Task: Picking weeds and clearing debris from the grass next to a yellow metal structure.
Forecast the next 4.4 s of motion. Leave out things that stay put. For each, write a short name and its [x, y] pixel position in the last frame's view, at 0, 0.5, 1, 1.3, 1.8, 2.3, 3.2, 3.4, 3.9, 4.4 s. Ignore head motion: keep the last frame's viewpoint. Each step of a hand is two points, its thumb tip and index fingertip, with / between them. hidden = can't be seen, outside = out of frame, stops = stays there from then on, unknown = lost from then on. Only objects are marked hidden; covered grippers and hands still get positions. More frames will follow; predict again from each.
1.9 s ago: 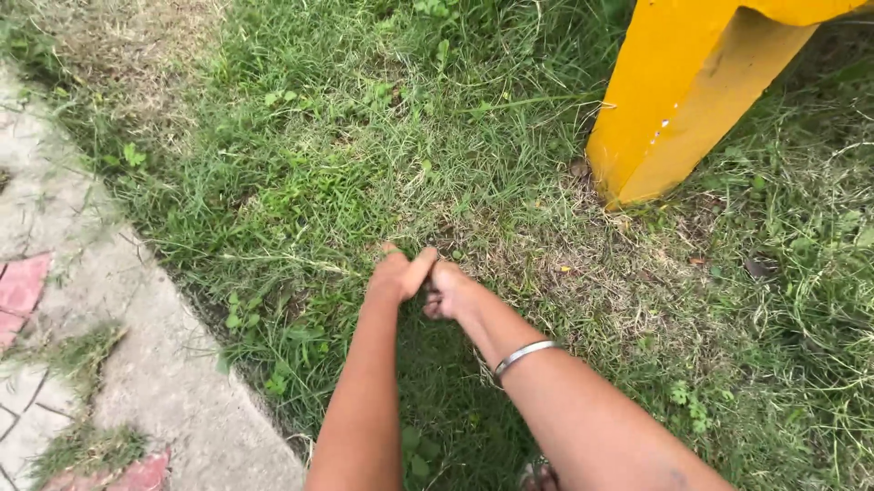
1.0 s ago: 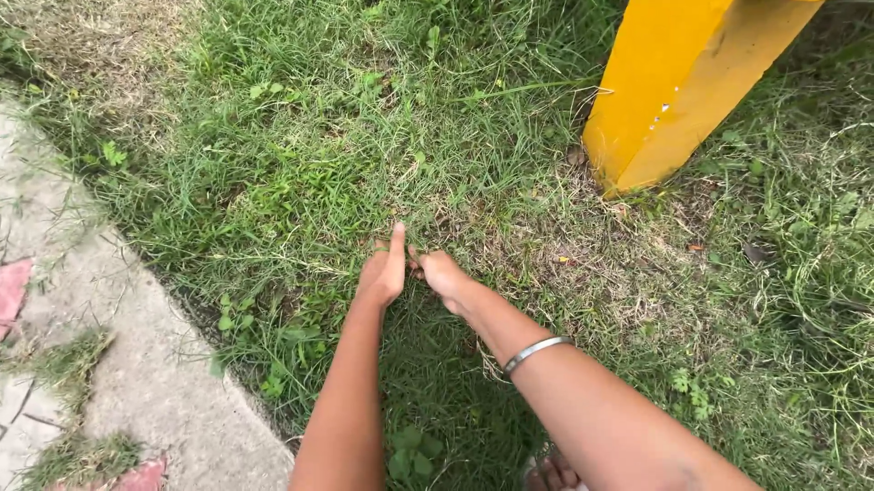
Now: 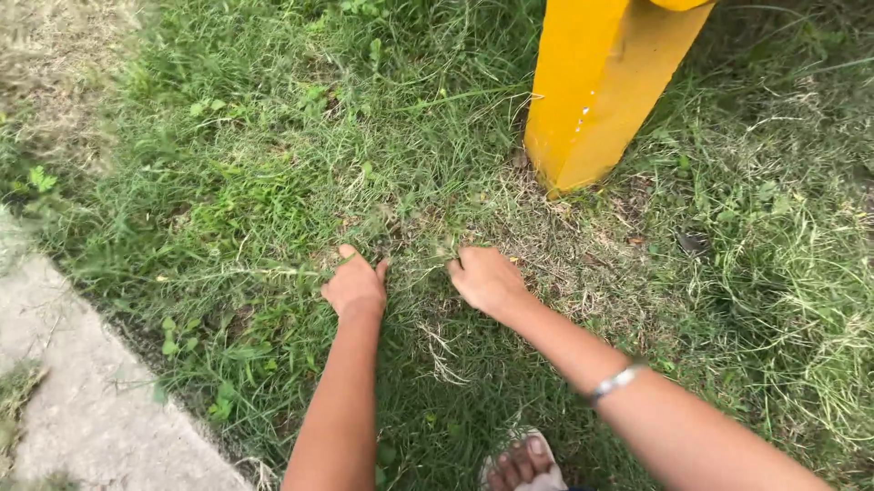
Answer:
tuft of green and dry grass: [448, 262] [603, 267] [634, 278] [629, 281] hidden hidden hidden hidden hidden hidden
left hand: [385, 263]/[347, 258] [387, 263]/[351, 259] [389, 260]/[348, 257] [387, 261]/[350, 257] [384, 251]/[351, 256] [420, 221]/[414, 226] [371, 255]/[362, 265] [361, 250]/[378, 268] [344, 259]/[360, 276] [424, 232]/[441, 244]
right hand: [453, 261]/[467, 284] [619, 272]/[630, 292] [648, 293]/[669, 297] [629, 305]/[680, 275] [447, 277]/[453, 240] [417, 283]/[405, 275] [398, 278]/[408, 274] [398, 267]/[392, 286] [413, 271]/[414, 280] [462, 244]/[458, 245]

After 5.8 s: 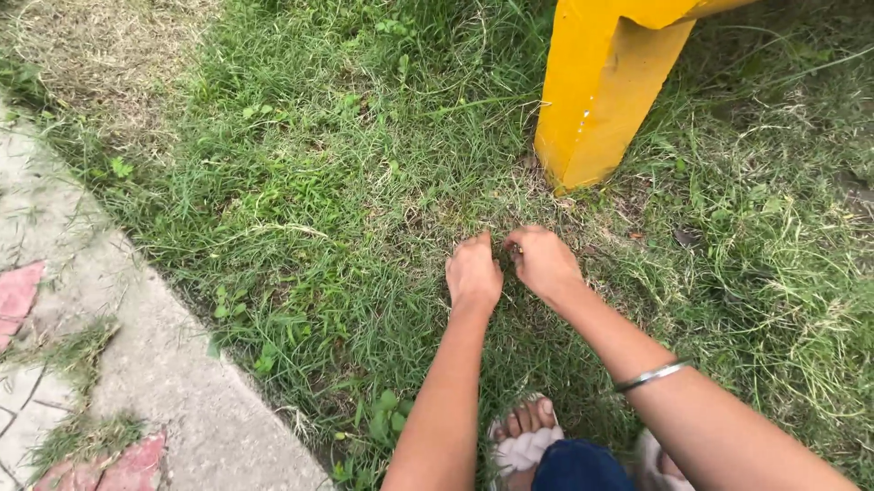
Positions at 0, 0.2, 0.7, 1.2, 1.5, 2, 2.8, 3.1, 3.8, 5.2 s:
tuft of green grass: hidden hidden hidden hidden hidden hidden hidden hidden [373, 277] [402, 283]
left hand: [491, 265]/[483, 230] [494, 265]/[482, 234] [482, 273]/[459, 229] [426, 295]/[406, 252] [395, 288]/[358, 244] [362, 255]/[356, 267] [345, 245]/[349, 249] [354, 252]/[354, 256] [355, 254]/[360, 260] [362, 259]/[365, 257]
right hand: [522, 255]/[509, 246] [523, 250]/[513, 229] [505, 259]/[503, 234] [451, 269]/[445, 247] [428, 272]/[416, 251] [363, 300]/[359, 251] [362, 269]/[362, 275] [369, 274]/[371, 276] [368, 277]/[378, 294] [392, 269]/[392, 278]

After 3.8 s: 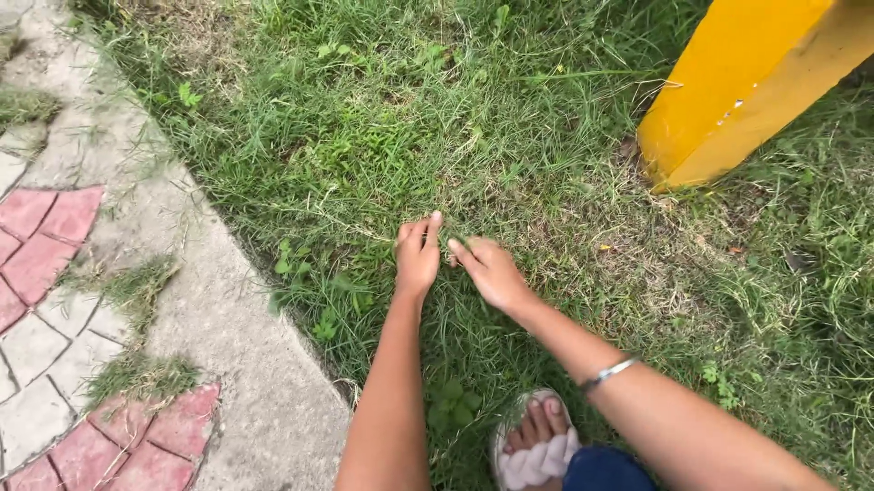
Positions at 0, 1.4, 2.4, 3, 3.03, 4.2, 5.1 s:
tuft of green grass: [455, 245] [469, 251] [579, 182] [599, 229] stops
left hand: [435, 216]/[434, 222] [439, 222]/[439, 220] [454, 220]/[438, 219] [455, 220]/[436, 218] [455, 220]/[436, 218] [450, 213]/[435, 217] [389, 201]/[412, 205]
right hand: [454, 245]/[457, 264] [461, 235]/[460, 245] [605, 174]/[588, 223] [600, 250]/[618, 223] [603, 252]/[616, 220] [497, 240]/[501, 213] [440, 238]/[434, 246]

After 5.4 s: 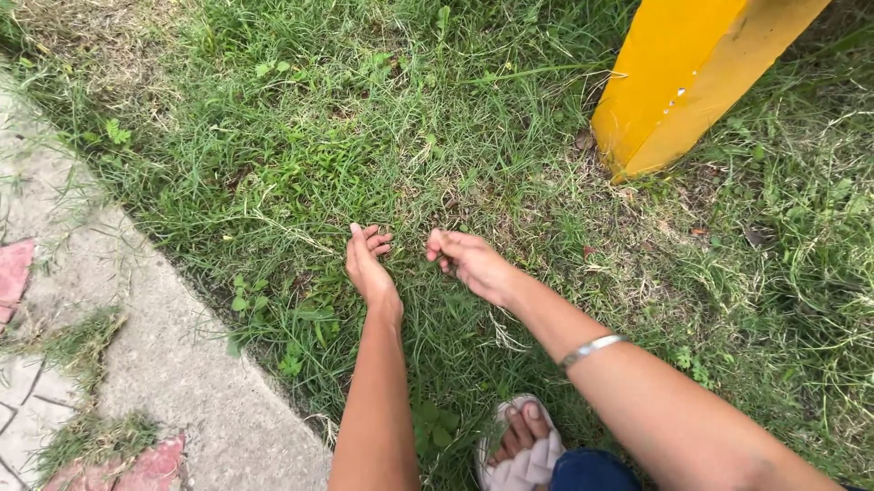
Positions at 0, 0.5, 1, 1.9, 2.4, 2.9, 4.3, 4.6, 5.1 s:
small pinch of grass blades: [432, 256] [568, 231] hidden hidden hidden hidden hidden hidden hidden
small pinch of grass blades: hidden hidden hidden hidden hidden [424, 246] [472, 253] [597, 237] hidden
left hand: [353, 226]/[377, 227] [366, 224]/[371, 225] [372, 223]/[354, 222] [355, 229]/[373, 227] [351, 229]/[375, 245] [356, 228]/[379, 244] [362, 231]/[384, 243] [373, 233]/[392, 246] [377, 231]/[395, 245]
right hand: [438, 235]/[429, 250] [569, 246]/[567, 225] [542, 237]/[549, 213] [393, 230]/[413, 150] [404, 206]/[410, 216] [428, 240]/[431, 236] [480, 244]/[488, 265] [610, 219]/[607, 245] [613, 240]/[608, 208]

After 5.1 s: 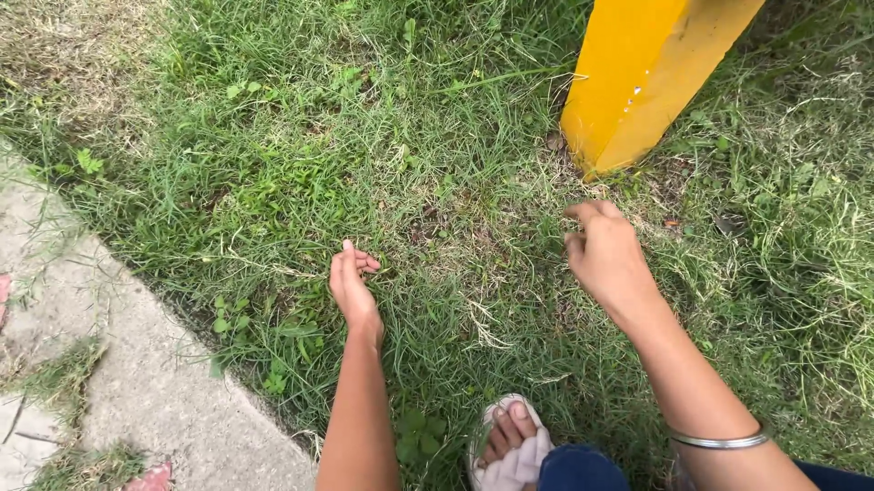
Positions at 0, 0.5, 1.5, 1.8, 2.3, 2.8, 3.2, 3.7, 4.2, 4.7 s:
bunch of thin green grass: hidden hidden hidden hidden [335, 205] [342, 201] [342, 208] [280, 252] [423, 190] [387, 220]
left hand: [344, 244]/[364, 257] [345, 244]/[364, 258] [362, 221]/[252, 203] [369, 214]/[292, 195] [338, 222]/[336, 197] [333, 198]/[351, 202] [343, 211]/[353, 218] [265, 251]/[288, 249] [425, 188]/[442, 196] [385, 217]/[412, 232]
right hand: [568, 239]/[564, 208] [551, 226]/[539, 209] [446, 261]/[443, 244] [447, 263]/[446, 249] [448, 263]/[447, 251] [442, 264]/[444, 256] [432, 273]/[437, 231] [414, 285]/[419, 235] [446, 265]/[446, 211] [522, 249]/[505, 233]

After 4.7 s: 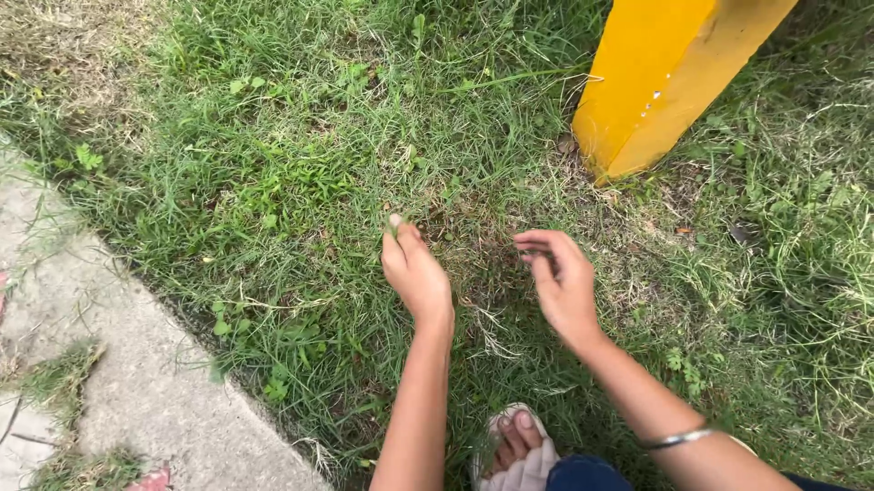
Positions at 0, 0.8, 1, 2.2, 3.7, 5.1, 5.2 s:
bunch of thin green grass: [397, 224] [552, 240] [553, 240] [553, 240] hidden hidden hidden
left hand: [394, 220]/[422, 236] [534, 279]/[541, 218] [532, 260]/[541, 225] [437, 219]/[400, 177] [327, 215]/[347, 213] [355, 225]/[373, 217] [355, 225]/[372, 218]
right hand: [534, 255]/[517, 238] [607, 217]/[594, 202] [603, 219]/[591, 203] [595, 213]/[592, 196] [383, 283]/[382, 270] [563, 237]/[577, 216] [563, 248]/[581, 214]

